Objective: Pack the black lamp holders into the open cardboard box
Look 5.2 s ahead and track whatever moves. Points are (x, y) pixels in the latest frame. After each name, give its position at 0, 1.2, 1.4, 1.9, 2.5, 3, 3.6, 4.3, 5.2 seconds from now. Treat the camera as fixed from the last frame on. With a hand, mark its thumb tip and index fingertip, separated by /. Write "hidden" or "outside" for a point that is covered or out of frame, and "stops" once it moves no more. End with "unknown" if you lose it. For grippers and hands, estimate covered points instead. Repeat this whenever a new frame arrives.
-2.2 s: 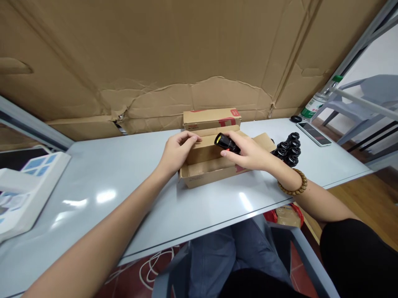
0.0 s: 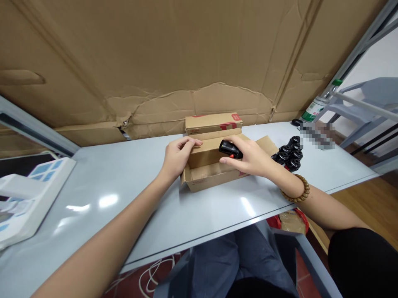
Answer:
black lamp holder with red switch: (231, 150) (230, 151) (231, 149) (232, 150) (227, 150) (197, 165) (196, 163) (197, 167) (197, 167)
left hand: (194, 141)/(200, 147) (194, 141)/(199, 147) (194, 141)/(199, 147) (194, 141)/(200, 146) (196, 140)/(201, 146) (192, 135)/(201, 146) (194, 138)/(200, 147) (207, 156)/(207, 147) (208, 158)/(210, 146)
right hand: (220, 159)/(221, 146) (220, 159)/(218, 146) (222, 156)/(220, 146) (225, 157)/(221, 146) (221, 159)/(217, 146) (199, 172)/(198, 165) (193, 169)/(197, 167) (271, 149)/(267, 145) (217, 150)/(210, 143)

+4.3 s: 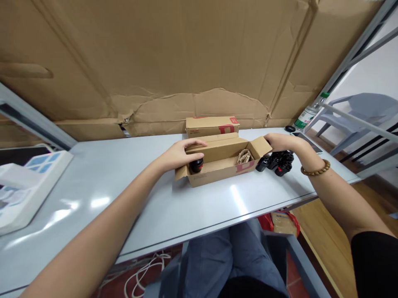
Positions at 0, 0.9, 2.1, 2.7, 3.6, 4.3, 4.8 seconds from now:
black lamp holder with red switch: hidden (214, 146) (217, 150) (218, 152) (219, 155) (215, 154) (198, 167)
right hand: (266, 153)/(263, 149) (217, 149)/(210, 143) (214, 157)/(209, 149) (215, 160)/(208, 147) (219, 161)/(209, 152) (215, 162)/(206, 151) (203, 171)/(211, 171)

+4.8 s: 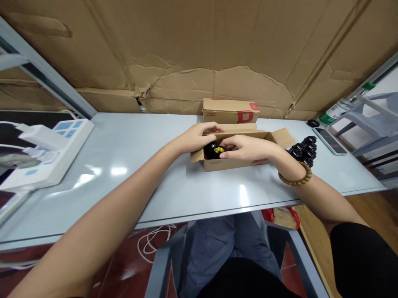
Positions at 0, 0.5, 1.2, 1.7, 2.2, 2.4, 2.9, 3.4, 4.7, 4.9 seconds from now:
black lamp holder with red switch: hidden hidden (283, 154) (306, 121) (245, 137) (241, 138) (245, 137) stops
right hand: (219, 156)/(226, 157) (235, 143)/(237, 149) (275, 158)/(282, 156) (299, 132)/(298, 115) (240, 143)/(234, 132) (237, 148)/(229, 132) (240, 146)/(233, 130) (242, 142)/(235, 126) (244, 142)/(234, 131) (242, 146)/(235, 130)

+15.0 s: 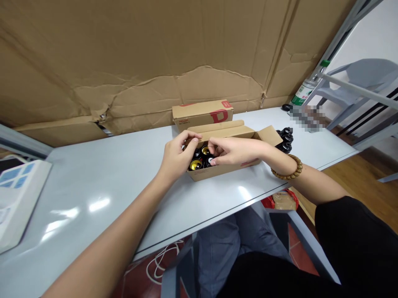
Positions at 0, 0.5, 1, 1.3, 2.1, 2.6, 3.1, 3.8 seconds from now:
black lamp holder with red switch: hidden hidden (275, 129) (256, 111) (218, 136) (220, 138) (221, 139) (223, 136)
right hand: (211, 163)/(215, 156) (243, 121)/(248, 126) (270, 135)/(264, 135) (255, 105)/(252, 112) (218, 143)/(206, 133) (218, 148)/(208, 137) (218, 146)/(209, 138) (221, 143)/(214, 134)

